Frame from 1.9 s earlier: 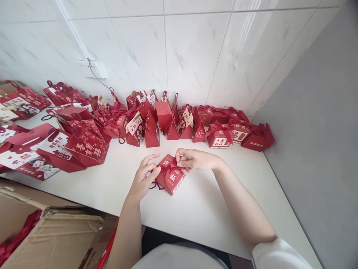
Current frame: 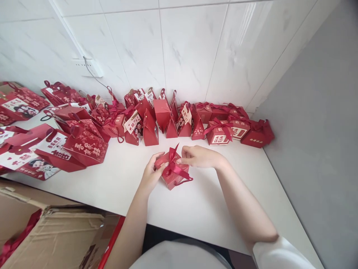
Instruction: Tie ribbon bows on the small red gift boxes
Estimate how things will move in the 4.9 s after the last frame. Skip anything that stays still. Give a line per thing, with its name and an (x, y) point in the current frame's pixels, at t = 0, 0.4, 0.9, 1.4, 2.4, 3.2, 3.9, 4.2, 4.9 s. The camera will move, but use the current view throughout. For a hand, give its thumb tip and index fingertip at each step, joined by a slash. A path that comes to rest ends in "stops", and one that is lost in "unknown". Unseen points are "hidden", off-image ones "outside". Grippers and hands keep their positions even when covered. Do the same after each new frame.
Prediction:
small red gift box with ribbon bow: (173, 170) (174, 164) stops
left hand: (167, 163)/(165, 154) (172, 149)/(174, 145) (170, 158)/(173, 151) (167, 158)/(169, 158) (174, 154)/(171, 154) (175, 157)/(174, 155) (172, 158)/(171, 159) (172, 158)/(172, 158) (167, 154)/(162, 158)
right hand: (178, 161)/(187, 160) (180, 160)/(191, 167) (184, 157)/(171, 153) (177, 161)/(168, 163) (180, 168)/(182, 176) (184, 146)/(186, 149) (184, 147)/(186, 150) (184, 146)/(186, 150) (185, 157)/(186, 159)

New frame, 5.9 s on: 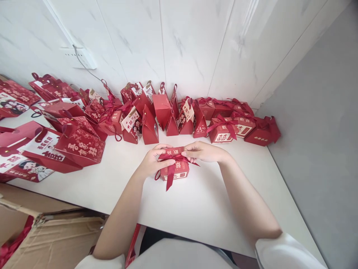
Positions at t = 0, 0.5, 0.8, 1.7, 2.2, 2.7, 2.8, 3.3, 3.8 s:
left hand: (174, 158)/(176, 157) (178, 160)/(179, 157) (178, 160)/(179, 157) (177, 158)/(175, 158) (178, 162)/(176, 162) (166, 151)/(167, 152) (168, 152)/(167, 155) (172, 155)/(162, 162) (176, 159)/(169, 163)
right hand: (183, 155)/(191, 161) (181, 153)/(193, 160) (182, 154)/(193, 161) (180, 158)/(184, 161) (180, 152)/(184, 153) (189, 165)/(180, 140) (189, 172)/(177, 139) (174, 173)/(162, 173) (157, 182)/(161, 186)

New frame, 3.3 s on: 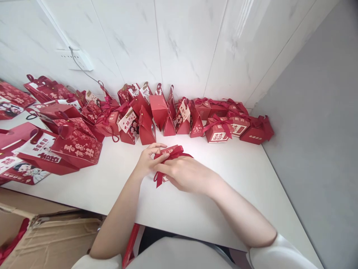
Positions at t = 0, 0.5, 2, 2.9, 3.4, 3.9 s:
left hand: (169, 155)/(159, 162) (172, 159)/(166, 163) (172, 159)/(169, 159) (172, 162)/(170, 162) (165, 157)/(159, 161) (163, 155)/(160, 164)
right hand: (170, 172)/(158, 172) (154, 181)/(158, 185) (173, 155)/(173, 160) (177, 152)/(183, 159) (178, 152)/(179, 159) (178, 153)/(179, 162)

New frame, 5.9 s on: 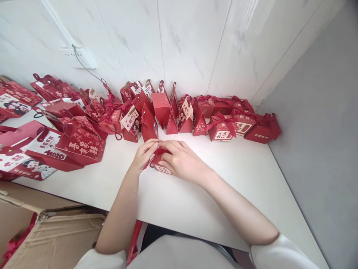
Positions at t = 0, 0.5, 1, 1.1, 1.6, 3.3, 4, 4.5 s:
small red gift box with ribbon bow: (164, 161) (161, 163) (168, 163) (168, 163) (175, 153) (176, 144) (176, 147) (178, 143)
left hand: (158, 144)/(164, 145) (163, 153)/(152, 154) (170, 157)/(167, 143) (171, 156)/(167, 142) (172, 168)/(167, 134) (159, 148)/(164, 137) (176, 154)/(163, 133) (178, 153)/(161, 136)
right hand: (162, 162)/(160, 159) (170, 184)/(158, 185) (178, 182)/(165, 145) (182, 183)/(173, 139) (183, 171)/(185, 139) (185, 162)/(183, 140) (188, 164)/(182, 145) unknown

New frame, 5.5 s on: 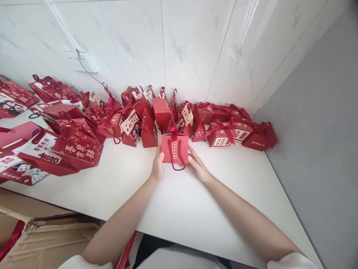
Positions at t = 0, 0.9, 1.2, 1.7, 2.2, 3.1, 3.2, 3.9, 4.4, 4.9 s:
small red gift box with ribbon bow: (175, 148) (172, 141) (176, 142) (178, 142) (178, 143) (180, 148) (181, 149) (182, 161) (187, 167) (180, 166)
left hand: (162, 152)/(166, 143) (168, 150)/(166, 143) (171, 153)/(166, 141) (165, 150)/(167, 141) (166, 151)/(160, 139) (169, 152)/(172, 147) (170, 156)/(168, 145) (168, 156)/(166, 147) (169, 158)/(167, 156) (158, 151)/(159, 156)
right hand: (188, 157)/(186, 144) (188, 155)/(185, 148) (189, 156)/(186, 145) (190, 154)/(188, 145) (187, 159)/(194, 141) (191, 154)/(194, 142) (192, 152)/(190, 146) (203, 149)/(199, 149) (199, 154)/(198, 155) (205, 167)/(202, 161)

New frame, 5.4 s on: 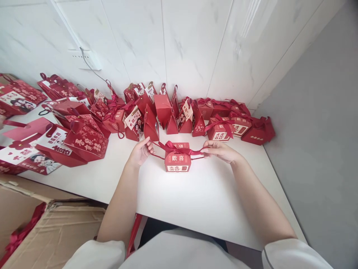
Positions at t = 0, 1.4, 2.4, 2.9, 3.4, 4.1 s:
small red gift box with ribbon bow: (178, 158) (178, 152) (181, 149) stops
left hand: (151, 138)/(148, 146) (167, 147)/(177, 144) (175, 155)/(174, 140) stops
right hand: (204, 151)/(205, 152) (183, 168)/(181, 143) (190, 155)/(186, 141) stops

